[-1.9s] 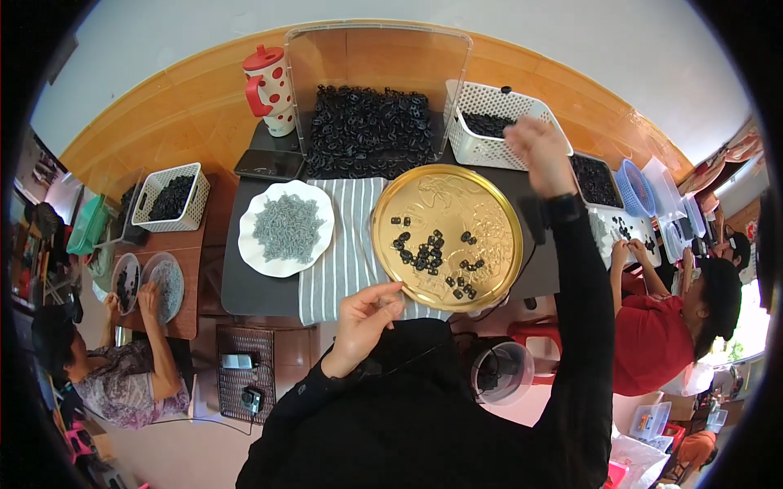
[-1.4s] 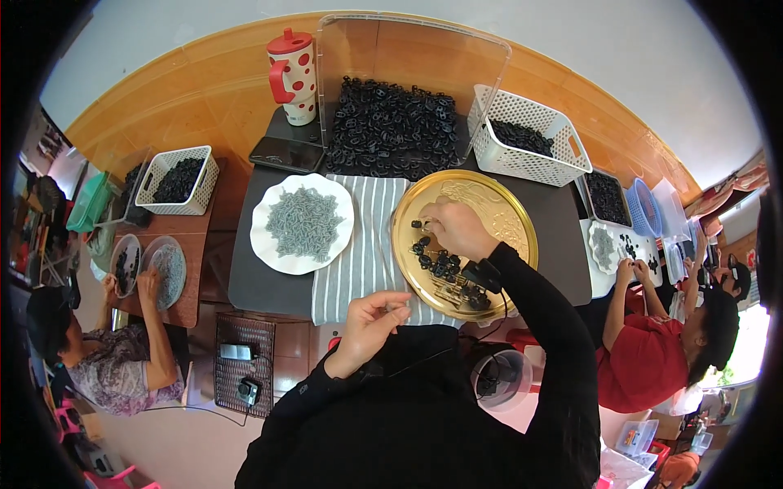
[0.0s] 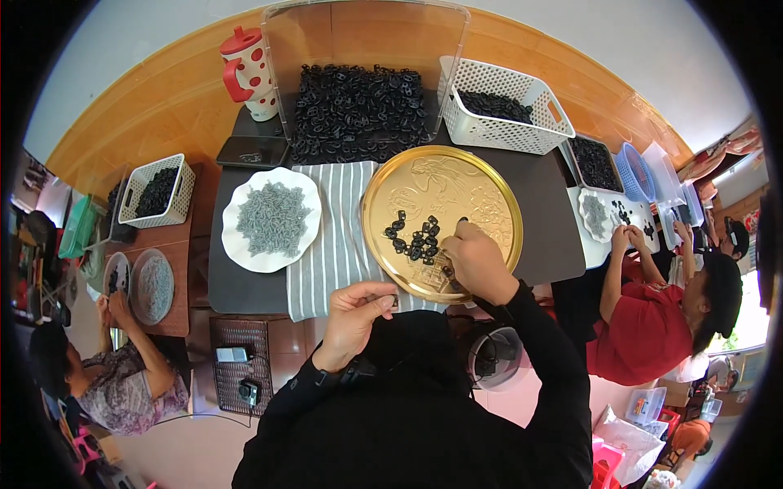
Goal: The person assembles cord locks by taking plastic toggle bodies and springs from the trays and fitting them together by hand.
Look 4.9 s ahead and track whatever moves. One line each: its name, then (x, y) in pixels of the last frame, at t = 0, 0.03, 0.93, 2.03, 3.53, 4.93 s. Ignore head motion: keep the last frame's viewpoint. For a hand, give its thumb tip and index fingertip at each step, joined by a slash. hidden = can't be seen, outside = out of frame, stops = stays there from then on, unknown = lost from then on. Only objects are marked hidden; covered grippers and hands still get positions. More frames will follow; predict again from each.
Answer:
right hand: (453, 256)/(453, 252) (451, 255)/(452, 251) (409, 286)/(405, 285) (401, 291)/(397, 290) (439, 255)/(436, 248) (444, 272)/(447, 267)

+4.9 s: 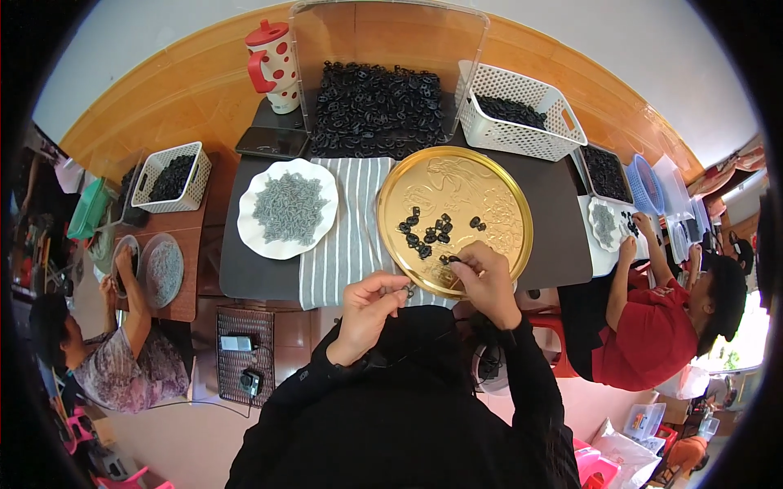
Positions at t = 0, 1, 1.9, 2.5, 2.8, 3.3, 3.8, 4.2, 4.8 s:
black plastic toggle body: (410, 289) (408, 291) (410, 286) (412, 288) (413, 292) (419, 294) (528, 89) hidden hidden
black plastic toggle cap: (453, 259) (407, 281) (409, 282) (412, 285) (413, 290) (419, 293) (528, 89) hidden hidden
right hand: (455, 268)/(458, 263) (417, 286)/(418, 279) (410, 295)/(414, 276) (416, 296)/(419, 279) (417, 299)/(419, 282) (424, 301)/(426, 290) (547, 108)/(537, 103) (454, 233)/(450, 223) (442, 261)/(441, 253)

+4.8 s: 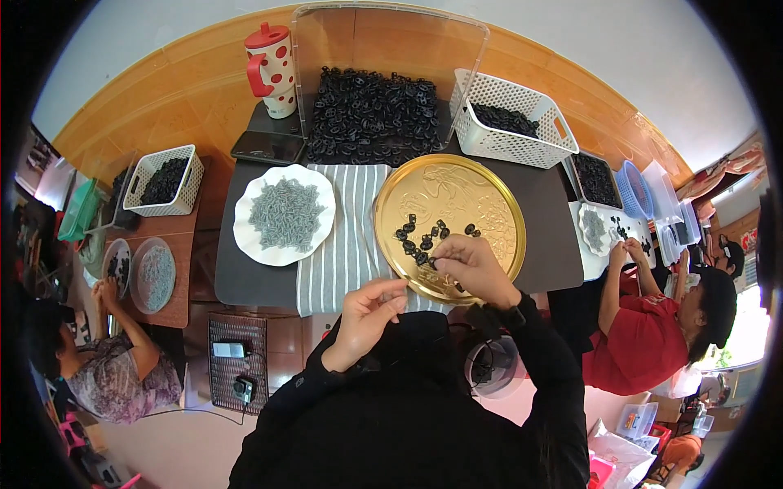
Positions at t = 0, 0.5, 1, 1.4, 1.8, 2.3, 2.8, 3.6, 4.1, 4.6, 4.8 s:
black plastic toggle cap: (432, 260) (405, 291) (379, 279) stops
small metal spring: hidden hidden hidden (422, 276) (429, 284) (432, 284) (437, 307) (451, 307) (467, 284) (451, 280) (441, 280)
left hand: (403, 300)/(408, 283) (405, 300)/(408, 284) (375, 284)/(380, 270) (400, 287)/(404, 273) (424, 291)/(429, 276) (423, 286)/(430, 276) (431, 299)/(438, 293) (447, 298)/(451, 301) (434, 275)/(434, 266) (437, 283)/(447, 274) (428, 285)/(441, 274)
right hand: (437, 268)/(437, 260) (413, 297)/(413, 295) (433, 289)/(429, 282) (435, 277)/(434, 261) (436, 280)/(435, 265) (438, 282)/(438, 269) (445, 296)/(441, 277) (456, 302)/(462, 299) (473, 287)/(474, 285) (458, 279)/(459, 279) (448, 282)/(449, 281)

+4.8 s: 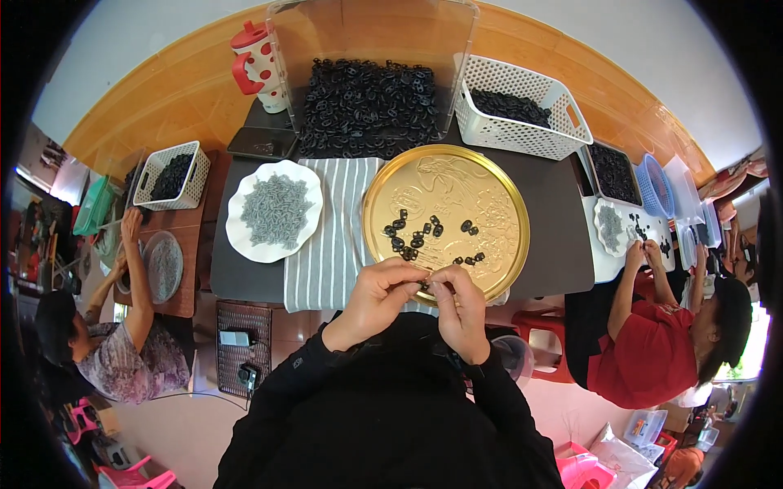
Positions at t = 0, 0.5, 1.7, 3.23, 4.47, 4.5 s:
black plastic toggle cap: (362, 276) (362, 276) (362, 276) hidden (365, 295) (365, 295)
black plastic toggle body: (425, 286) (416, 292) (413, 304) (336, 298) (366, 303) (366, 303)
small metal spring: (428, 281) (416, 284) (413, 298) hidden hidden hidden
left hand: (415, 285)/(428, 274) (406, 293)/(418, 275) (405, 304)/(413, 282) (329, 302)/(327, 281) (359, 311)/(364, 287) (359, 312)/(364, 287)
right hand: (436, 283)/(437, 282) (427, 288)/(427, 289) (423, 303)/(425, 298) (359, 289)/(352, 282) (374, 290)/(369, 285) (375, 290)/(369, 285)

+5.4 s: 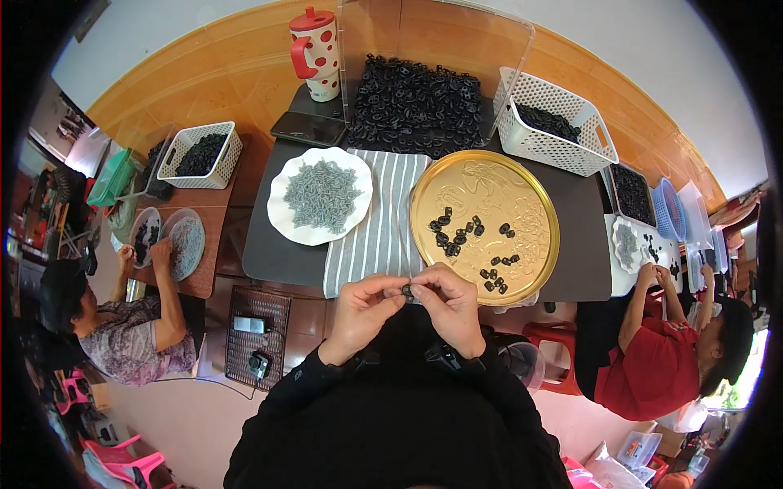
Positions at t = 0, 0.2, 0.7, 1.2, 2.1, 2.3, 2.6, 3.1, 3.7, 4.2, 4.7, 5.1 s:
bunch of small metal springs: hidden hidden hidden hidden hidden hidden hidden hidden (321, 195) (322, 197) (464, 245) (476, 252)
left hand: (401, 301)/(408, 280) (401, 299)/(408, 280) (404, 299)/(409, 280) (406, 303)/(414, 287) (410, 302)/(416, 277) (403, 294)/(408, 272) (379, 282)/(382, 264) (344, 226)/(343, 200) (329, 214)/(335, 205) (314, 197)/(314, 186) (452, 245)/(460, 233) (450, 243)/(464, 231)
right hand: (415, 287)/(414, 284) (415, 291)/(414, 286) (413, 302)/(414, 283) (415, 304)/(418, 289) (474, 284)/(470, 270) (579, 142)/(579, 130) (487, 213)/(484, 205) (427, 266)/(422, 251) (447, 325)/(445, 310) (471, 329)/(472, 316) (472, 327)/(473, 314) (477, 325)/(478, 314)

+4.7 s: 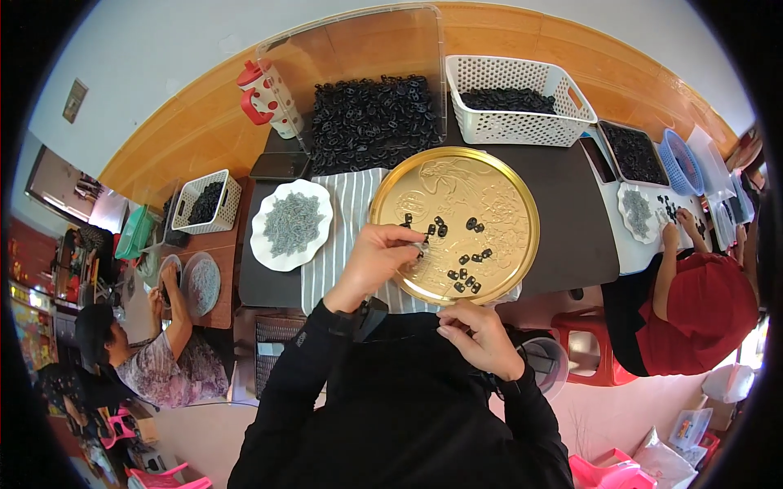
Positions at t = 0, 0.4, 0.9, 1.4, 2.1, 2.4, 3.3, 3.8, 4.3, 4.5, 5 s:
left hand: (413, 249)/(421, 236) (413, 248)/(426, 234) (409, 260)/(411, 247) (407, 259)/(411, 251) (411, 270)/(413, 263) (412, 270)/(415, 263) (422, 287)/(426, 278) (426, 283)/(429, 283) (424, 281)/(427, 281) (423, 282)/(431, 278) (417, 285)/(424, 273)
right hand: (444, 331)/(444, 317) (449, 329)/(449, 316) (468, 314)/(467, 305) (462, 307)/(461, 293) (439, 289)/(438, 282) (442, 286)/(438, 277) (440, 282)/(436, 275) (442, 281)/(439, 271) (440, 277)/(439, 273) (438, 277)/(438, 275) (435, 283)/(434, 283)

